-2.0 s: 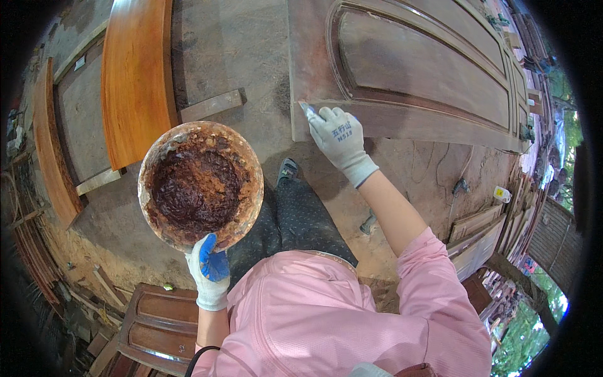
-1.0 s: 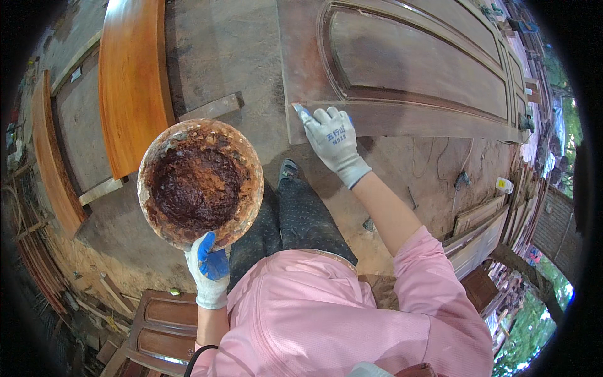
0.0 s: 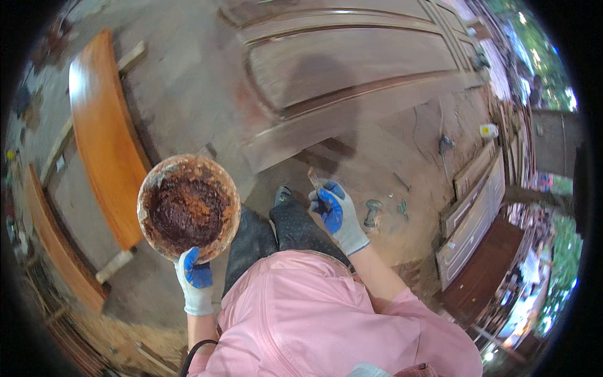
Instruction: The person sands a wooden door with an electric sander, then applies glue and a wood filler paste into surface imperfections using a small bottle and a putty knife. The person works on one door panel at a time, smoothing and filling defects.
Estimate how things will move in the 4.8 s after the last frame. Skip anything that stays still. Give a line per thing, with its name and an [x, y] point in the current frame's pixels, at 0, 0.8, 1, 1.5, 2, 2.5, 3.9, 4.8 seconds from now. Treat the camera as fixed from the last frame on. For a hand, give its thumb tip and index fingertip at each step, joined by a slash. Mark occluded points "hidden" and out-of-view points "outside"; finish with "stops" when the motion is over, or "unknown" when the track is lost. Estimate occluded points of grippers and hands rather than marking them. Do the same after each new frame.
round bowl of brown wood filler: [188, 209] [193, 227] [194, 230] [196, 234] [196, 197] [205, 133] [268, 124] [255, 146]
small putty knife: [316, 181] [371, 262] [360, 291] [342, 321] [396, 263] [463, 135] [434, 56] [440, 37]
left hand: [190, 255]/[192, 249] [166, 274]/[167, 265] [163, 274]/[166, 270] [166, 263]/[176, 257] [185, 237]/[200, 214] [198, 181]/[206, 153] [278, 175]/[265, 150] [270, 198]/[258, 168]
right hand: [323, 190]/[318, 183] [381, 269]/[379, 264] [368, 297]/[366, 293] [347, 324]/[347, 317] [402, 266]/[397, 261] [468, 137]/[466, 130] [434, 62]/[432, 53] [440, 39]/[432, 35]

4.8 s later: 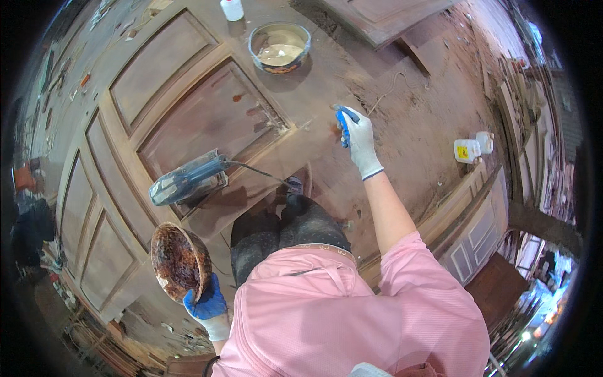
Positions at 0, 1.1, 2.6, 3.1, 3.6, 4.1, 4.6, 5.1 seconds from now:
round bowl of brown wood filler: [181, 263] [145, 166] [150, 177] [150, 181] stops
small putty knife: [343, 111] [189, 52] [174, 42] [174, 49] [176, 39] [183, 34] [180, 41] [177, 38]
left hand: [188, 293]/[186, 273] [137, 197]/[143, 186] [159, 199]/[142, 207] [155, 205]/[144, 208] [159, 204]/[145, 211] [157, 206]/[147, 209] [148, 211]/[145, 210] [154, 209]/[145, 211]
right hand: [341, 115]/[335, 111] [184, 55]/[185, 56] [176, 46]/[174, 42] [177, 49]/[178, 46] [178, 45]/[177, 41] [184, 38]/[182, 34] [183, 41]/[182, 37] [176, 41]/[176, 38]

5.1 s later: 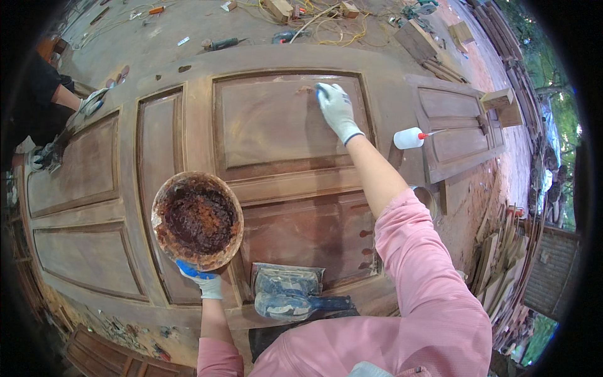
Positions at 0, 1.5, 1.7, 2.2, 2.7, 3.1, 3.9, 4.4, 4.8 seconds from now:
small putty knife: [318, 89] [302, 96] [304, 90] [305, 103] [357, 93] [375, 130] [349, 124] [355, 153] [337, 153]
left hand: [191, 256]/[173, 246] [198, 256]/[175, 249] [198, 256]/[175, 247] [198, 257]/[174, 250] [198, 258]/[172, 251] [191, 259]/[173, 248] [188, 257]/[168, 250] [175, 263]/[168, 249] [177, 262]/[166, 250]
right hand: [316, 92]/[314, 86] [307, 102]/[304, 94] [304, 99]/[304, 92] [313, 104]/[310, 97] [352, 91]/[349, 87] [373, 129]/[368, 123] [347, 130]/[345, 122] [352, 156]/[350, 146] [339, 165]/[337, 150]

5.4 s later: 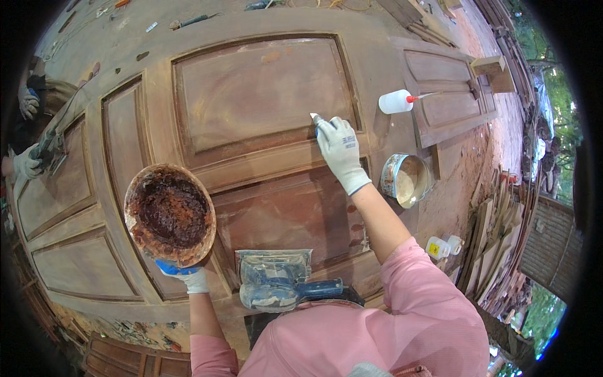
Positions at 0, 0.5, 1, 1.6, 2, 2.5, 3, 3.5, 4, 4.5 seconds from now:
round bowl of brown wood filler: [171, 216] [169, 215] [169, 213] [183, 207] [188, 195] [211, 251] [220, 284] [233, 300] [252, 319] [250, 332]
small putty knife: [317, 120] [340, 138] [347, 165] [316, 173] [324, 192] [286, 256] [273, 303] [255, 330] [263, 341] [261, 354]
left hand: [168, 252]/[153, 242] [169, 256]/[154, 244] [164, 252]/[152, 240] [164, 252]/[164, 233] [174, 235]/[175, 220] [209, 287]/[204, 279] [212, 313]/[206, 301] [226, 328]/[216, 317] [259, 347]/[248, 342] [261, 352]/[247, 354]
right hand: [319, 131]/[317, 117] [340, 144]/[338, 133] [343, 167]/[343, 156] [311, 175]/[308, 165] [319, 198]/[314, 185] [283, 264]/[273, 248] [274, 310]/[264, 296] [259, 335]/[249, 327] [271, 344]/[265, 341] [268, 356]/[265, 354]

